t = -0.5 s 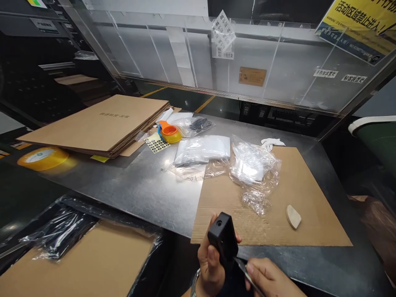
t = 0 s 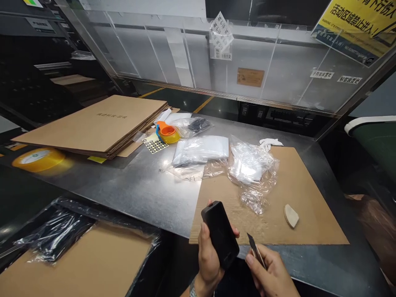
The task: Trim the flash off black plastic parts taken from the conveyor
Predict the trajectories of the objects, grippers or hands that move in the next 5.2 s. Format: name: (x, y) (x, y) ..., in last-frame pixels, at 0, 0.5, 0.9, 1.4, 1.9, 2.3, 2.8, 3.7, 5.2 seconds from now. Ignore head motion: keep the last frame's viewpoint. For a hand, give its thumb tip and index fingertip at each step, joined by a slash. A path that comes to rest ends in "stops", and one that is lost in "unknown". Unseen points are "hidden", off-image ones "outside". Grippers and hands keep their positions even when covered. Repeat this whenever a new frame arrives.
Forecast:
black plastic housing: (220, 234) (220, 241) (225, 236) (241, 251) (247, 264) (253, 271) (253, 272) (247, 261) (246, 266)
metal utility knife: (257, 252) (258, 252) (264, 245) (251, 271) (258, 258) (268, 243) (268, 240) (265, 236) (276, 229)
left hand: (203, 222)/(210, 205) (201, 242)/(205, 214) (210, 219)/(225, 213) (236, 226)/(242, 246) (242, 232)/(255, 245) (247, 240)/(259, 265) (246, 242)/(257, 269) (234, 239)/(239, 235) (239, 236)/(259, 264)
right hand: (245, 254)/(250, 270) (245, 244)/(244, 258) (249, 243)/(252, 256) (240, 273)/(248, 281) (243, 259)/(258, 274) (257, 239)/(250, 239) (256, 241)/(252, 245) (251, 237)/(246, 230) (260, 225)/(256, 229)

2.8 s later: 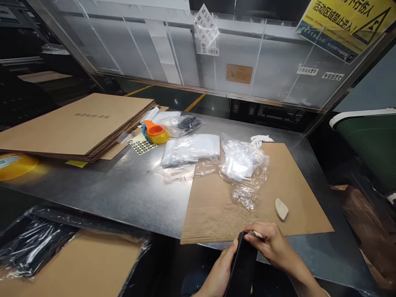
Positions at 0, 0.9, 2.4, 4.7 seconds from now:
black plastic housing: (243, 266) (237, 256) (236, 261) (235, 257)
metal utility knife: (257, 234) (254, 230) (264, 223) (244, 249)
left hand: (236, 237)/(247, 263) (224, 235)/(230, 231) (229, 232)/(249, 257) (234, 250)/(227, 226)
right hand: (245, 236)/(242, 240) (240, 232)/(236, 226) (249, 220)/(246, 225) (247, 256)/(242, 253)

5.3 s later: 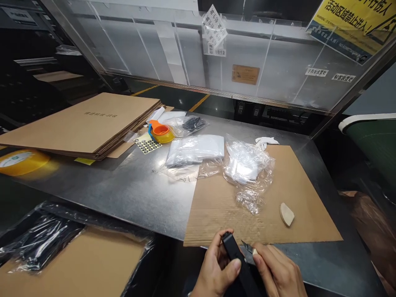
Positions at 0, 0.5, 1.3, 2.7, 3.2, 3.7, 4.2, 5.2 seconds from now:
black plastic housing: (239, 265) (240, 265) (239, 265) (229, 218) (229, 218) (229, 218) (229, 218) (230, 240)
metal utility knife: (252, 251) (250, 255) (249, 241) (270, 224) stops
small clear plastic bag: hidden hidden hidden hidden hidden (250, 173) (254, 178) (211, 203)
right hand: (257, 258)/(249, 253) (254, 260)/(247, 255) (253, 246)/(248, 254) (254, 184)/(252, 184) unknown

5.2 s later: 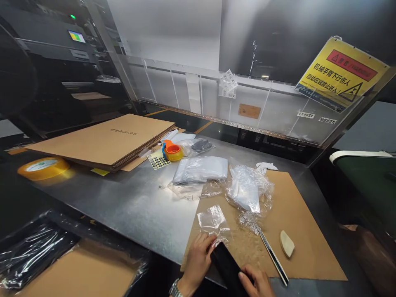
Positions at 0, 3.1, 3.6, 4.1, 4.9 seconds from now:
beige wedge-shaped block: (286, 243) (286, 243) (286, 243) (285, 242) (250, 262)
black plastic housing: hidden outside hidden hidden (235, 275)
right hand: (240, 273)/(242, 286) outside unknown

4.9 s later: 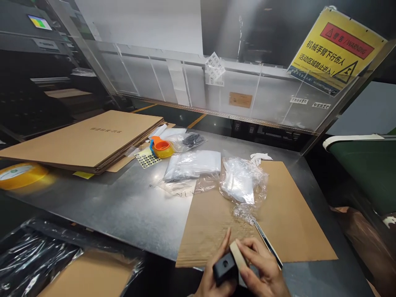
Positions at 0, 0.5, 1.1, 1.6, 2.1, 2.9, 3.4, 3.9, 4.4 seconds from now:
beige wedge-shaped block: (239, 258) (239, 263) (239, 270) (221, 295) outside (282, 227) stops
black plastic housing: (225, 270) (220, 260) (225, 285) (225, 267) (216, 266) (229, 264) (236, 281) (235, 284) (234, 285)
left hand: (232, 280)/(230, 239) (210, 229)/(224, 222) (214, 245)/(246, 253) (222, 234)/(233, 232) (213, 233)/(224, 240) (237, 270)/(229, 241) (245, 290)/(243, 273) (242, 285)/(243, 279) (238, 272)/(242, 277)

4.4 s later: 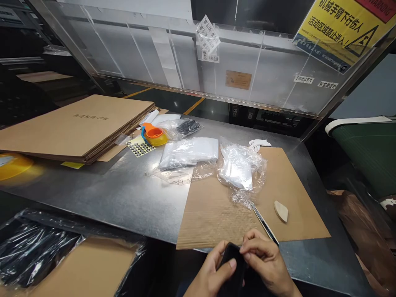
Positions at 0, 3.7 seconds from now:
black plastic housing: (233, 266) (181, 247)
left hand: (237, 255)/(240, 258) (158, 248)/(159, 224)

